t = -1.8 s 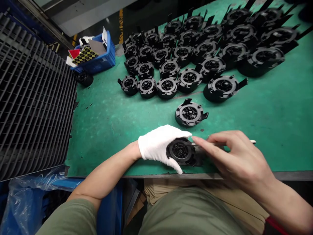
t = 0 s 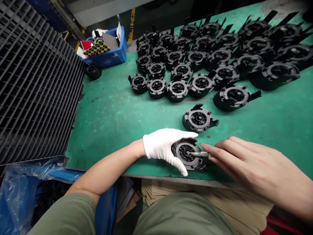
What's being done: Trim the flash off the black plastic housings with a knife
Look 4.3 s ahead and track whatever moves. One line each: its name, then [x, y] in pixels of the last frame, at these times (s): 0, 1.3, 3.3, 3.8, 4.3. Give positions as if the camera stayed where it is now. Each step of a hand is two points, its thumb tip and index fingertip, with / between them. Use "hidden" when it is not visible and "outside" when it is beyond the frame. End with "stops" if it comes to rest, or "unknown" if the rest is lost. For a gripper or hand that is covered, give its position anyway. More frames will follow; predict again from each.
round black plastic housing: [188, 154] [188, 154] hidden [177, 153] [186, 155]
slim metal trimming knife: [203, 155] [200, 155] outside hidden hidden
right hand: [214, 157]/[205, 147] [209, 155]/[200, 146] outside unknown

